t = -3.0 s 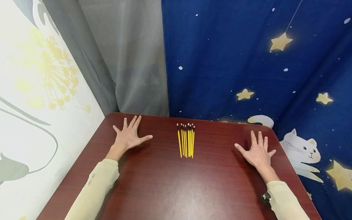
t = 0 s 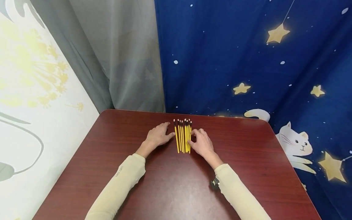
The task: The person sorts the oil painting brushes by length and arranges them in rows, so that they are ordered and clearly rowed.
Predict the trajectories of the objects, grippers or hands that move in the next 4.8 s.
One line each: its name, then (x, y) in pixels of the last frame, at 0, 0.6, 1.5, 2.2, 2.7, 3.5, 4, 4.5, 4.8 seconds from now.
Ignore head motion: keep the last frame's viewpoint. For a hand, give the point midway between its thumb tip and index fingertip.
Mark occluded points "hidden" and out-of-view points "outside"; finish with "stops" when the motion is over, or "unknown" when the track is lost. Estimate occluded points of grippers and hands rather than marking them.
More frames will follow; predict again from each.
yellow paintbrush: (177, 136) (177, 136) (177, 135) (176, 136) (176, 135) (175, 139) (170, 148) (168, 158) (167, 163)
yellow paintbrush: (186, 136) (186, 136) (186, 135) (185, 135) (185, 135) (184, 141) (182, 153) (177, 159) (175, 163)
left hand: (168, 128) (172, 135) (172, 136) (171, 136) (172, 136) (170, 140) (165, 149) (162, 159) (161, 165)
right hand: (186, 138) (183, 138) (184, 139) (183, 140) (183, 140) (182, 145) (180, 156) (176, 164) (175, 167)

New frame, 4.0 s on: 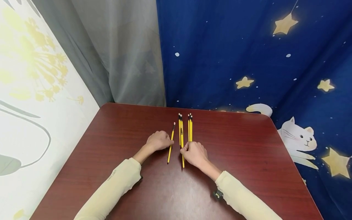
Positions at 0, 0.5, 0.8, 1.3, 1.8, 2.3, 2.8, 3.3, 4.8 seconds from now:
yellow paintbrush: (171, 143) (169, 154) (167, 159) stops
yellow paintbrush: (183, 149) (177, 155) (176, 158) (174, 162) stops
left hand: (166, 144) (162, 154) (161, 160) (161, 163) (161, 163) (163, 160) (167, 143) (172, 131) (173, 131)
right hand: (180, 152) (176, 160) (175, 163) (174, 168) (173, 168) (173, 167) (174, 156) (179, 142) (190, 133)

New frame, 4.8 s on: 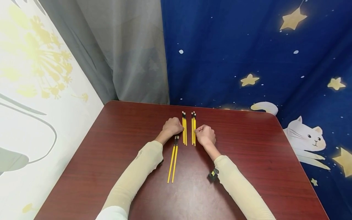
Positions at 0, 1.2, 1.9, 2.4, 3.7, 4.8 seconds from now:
yellow paintbrush: (183, 128) (183, 128) (182, 127) (182, 128) (176, 119) (175, 119)
yellow paintbrush: (195, 130) (196, 131) (196, 131) (198, 131) (185, 120) (178, 121)
left hand: (177, 129) (180, 130) (179, 130) (178, 130) (173, 120) (170, 121)
right hand: (193, 131) (193, 135) (193, 135) (194, 135) (183, 124) (176, 124)

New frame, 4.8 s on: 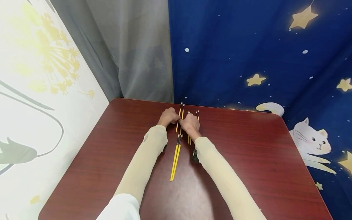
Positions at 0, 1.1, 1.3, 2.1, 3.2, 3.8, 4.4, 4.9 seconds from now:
left hand: (174, 119) (174, 120) (174, 120) (182, 119) (183, 124) (186, 124) stops
right hand: (180, 123) (178, 123) (179, 122) (196, 120) (197, 127) stops

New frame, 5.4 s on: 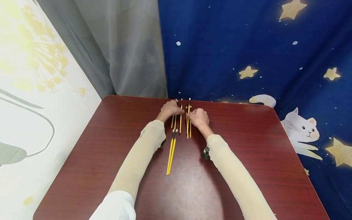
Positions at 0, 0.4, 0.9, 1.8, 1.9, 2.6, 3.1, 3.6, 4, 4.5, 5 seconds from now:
yellow paintbrush: (188, 117) (184, 116) (182, 116) (181, 116) stops
left hand: (177, 111) (175, 111) (173, 111) (174, 110) (174, 110) (173, 109) (178, 108) (184, 112) stops
right hand: (187, 117) (183, 115) (181, 115) (180, 115) (180, 115) (180, 113) (185, 109) (190, 112) (189, 115) (188, 118) (189, 118)

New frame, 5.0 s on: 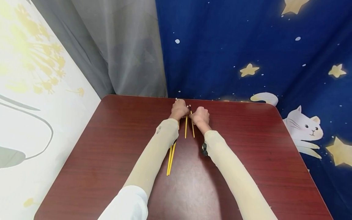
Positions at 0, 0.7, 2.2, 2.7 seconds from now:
yellow paintbrush: (186, 122) (185, 117) (181, 115) (181, 116)
yellow paintbrush: (192, 121) (190, 118) (185, 116) (185, 116)
left hand: (184, 112) (182, 108) (177, 107) (178, 107)

